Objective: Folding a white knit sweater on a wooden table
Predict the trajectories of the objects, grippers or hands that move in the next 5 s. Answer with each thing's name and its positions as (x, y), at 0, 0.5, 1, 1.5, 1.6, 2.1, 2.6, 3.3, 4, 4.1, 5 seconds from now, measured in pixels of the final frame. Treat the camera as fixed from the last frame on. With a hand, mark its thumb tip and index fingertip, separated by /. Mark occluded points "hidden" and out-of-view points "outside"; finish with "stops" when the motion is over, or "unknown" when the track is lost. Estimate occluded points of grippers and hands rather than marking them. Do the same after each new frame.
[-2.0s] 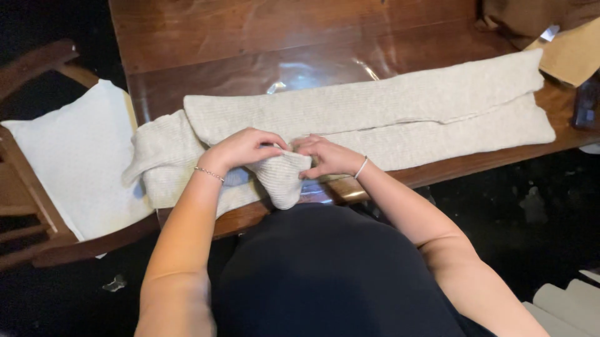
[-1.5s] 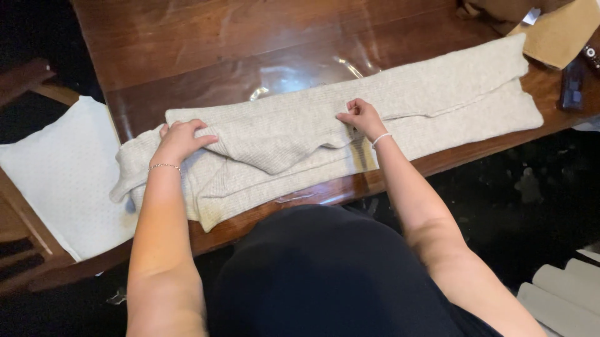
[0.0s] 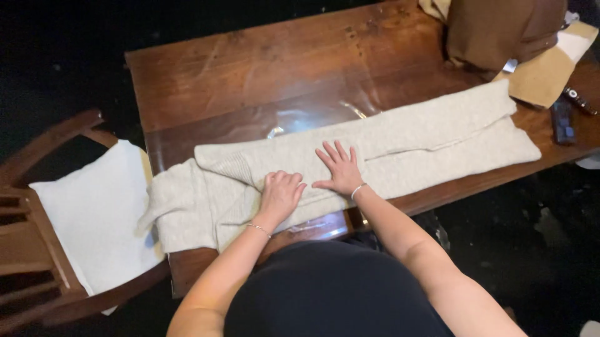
white knit sweater: (347, 165) (356, 158) (357, 164) (344, 162) (342, 165) (349, 166) (360, 162) (354, 163) (358, 163) (357, 161) (345, 168)
left hand: (306, 186)/(300, 183) (313, 184)/(303, 161) (319, 171)/(306, 158) (389, 164)/(389, 146) (390, 160)/(388, 144) (380, 159)/(384, 146) (378, 135)/(381, 128) (377, 159)/(385, 151) (380, 133)/(359, 120) (381, 138)/(360, 122) (364, 139)/(349, 125)
right hand: (312, 188)/(316, 150) (310, 183)/(316, 150) (392, 165)/(393, 153) (467, 117)/(462, 128) (463, 116)/(458, 128) (484, 95)/(471, 99) (494, 77)/(495, 75) (501, 126)/(508, 124) (438, 116)/(448, 96) (444, 111)/(452, 94) (483, 120)/(492, 123)

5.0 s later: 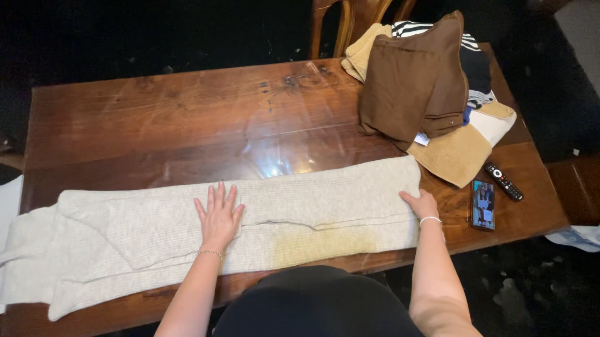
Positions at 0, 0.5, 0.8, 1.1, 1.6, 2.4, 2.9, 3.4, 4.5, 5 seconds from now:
white knit sweater: (230, 229) (231, 230) (234, 228) (238, 228) (231, 227) (228, 229) (193, 236) (204, 231) (198, 236) (173, 242)
left hand: (244, 204)/(235, 187) (248, 209)/(237, 190) (249, 210)/(238, 190) (254, 212)/(243, 192) (257, 211)/(245, 191) (238, 218)/(232, 196) (93, 238)/(79, 222) (26, 241)/(34, 256) (19, 263)/(19, 261) (21, 243)/(34, 230)
right hand: (396, 192)/(412, 194) (411, 184)/(422, 189) (424, 183)/(435, 187) (442, 171)/(455, 178) (421, 182)/(440, 175) (297, 206)/(310, 186) (135, 245)/(132, 217) (135, 241)/(131, 216) (133, 244)/(132, 216) (116, 263)/(111, 231)

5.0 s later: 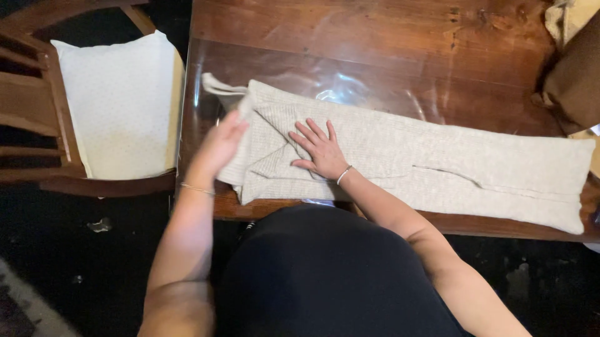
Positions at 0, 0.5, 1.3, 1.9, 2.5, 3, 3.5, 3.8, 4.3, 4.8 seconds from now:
white knit sweater: (375, 164) (403, 163) (419, 166) (417, 165) (386, 157) (384, 159) (383, 159) (386, 161) (396, 163) (397, 162)
left hand: (246, 125)/(247, 114) (311, 196)/(305, 169) (277, 142)/(279, 122) (273, 136)/(260, 132) (215, 125)/(196, 116) (364, 162)/(368, 137) (385, 170)/(386, 150) (436, 182)/(449, 168) (447, 164)/(453, 165) (447, 165)/(455, 157)
right hand: (290, 166)/(289, 133) (297, 127)/(308, 110) (286, 139)/(284, 116) (304, 174)/(315, 135) (295, 170)/(302, 135) (385, 167)/(403, 141) (503, 184)/(515, 175) (509, 196)/(531, 174) (546, 182)/(545, 177) (531, 195)/(544, 179)

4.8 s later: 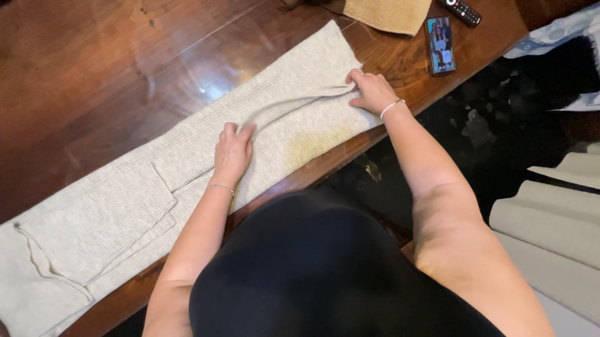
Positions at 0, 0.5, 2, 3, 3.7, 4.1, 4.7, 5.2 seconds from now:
left hand: (249, 142)/(252, 128) (244, 145)/(239, 140) (236, 164)/(218, 141) (248, 139)/(223, 115) (228, 141)/(208, 120) (172, 173)/(152, 155) (185, 167)/(154, 154) (276, 159)/(266, 133)
right hand: (351, 104)/(349, 82) (350, 62)/(344, 50) (304, 105)/(309, 77) (302, 71)/(316, 41) (349, 71)/(361, 55) (334, 68)/(364, 63) (353, 62)/(362, 48) (355, 81)/(356, 66)

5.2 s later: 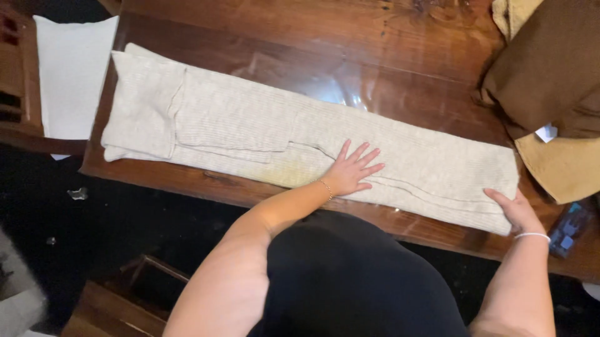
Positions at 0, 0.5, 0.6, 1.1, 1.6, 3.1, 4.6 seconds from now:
white knit sweater: (305, 146) (263, 123) (257, 123) (230, 116) (211, 119) (271, 131) (235, 123)
left hand: (373, 187)/(384, 164) (233, 103)/(285, 98) (221, 103)/(255, 104) (235, 111)/(235, 92) (161, 102)/(151, 87) (334, 129)/(334, 107) (256, 142)/(249, 123)
right hand: (486, 191)/(493, 181) (327, 196)/(331, 127) (304, 199)/(296, 155) (338, 170)/(337, 157) (288, 174)/(291, 165) (356, 231)/(359, 222) (351, 202)/(348, 190)

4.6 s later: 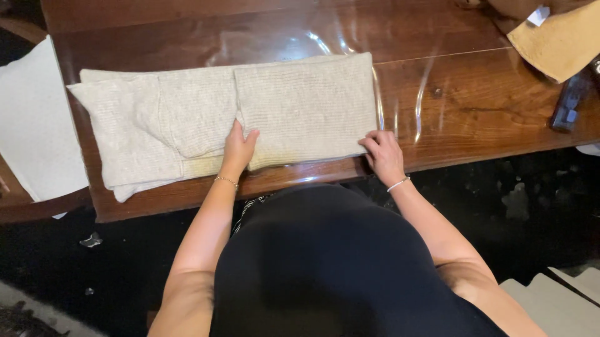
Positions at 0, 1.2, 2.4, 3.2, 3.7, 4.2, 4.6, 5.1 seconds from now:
white knit sweater: (230, 120) (228, 120) (231, 123) (239, 125) (226, 123) (227, 121) (257, 110) (292, 103)
left hand: (259, 130)/(243, 114) (285, 104)/(268, 79) (246, 134)/(232, 110) (129, 136)/(119, 139) (115, 149)/(111, 127) (146, 125)/(123, 80) (219, 120)/(199, 73) (341, 116)/(324, 74)
right hand: (367, 154)/(362, 144) (312, 97)/(326, 72) (319, 145)/(332, 109) (236, 144)/(234, 96) (250, 157)/(241, 95) (245, 150)/(239, 113) (257, 132)/(248, 119) (375, 82)/(338, 84)

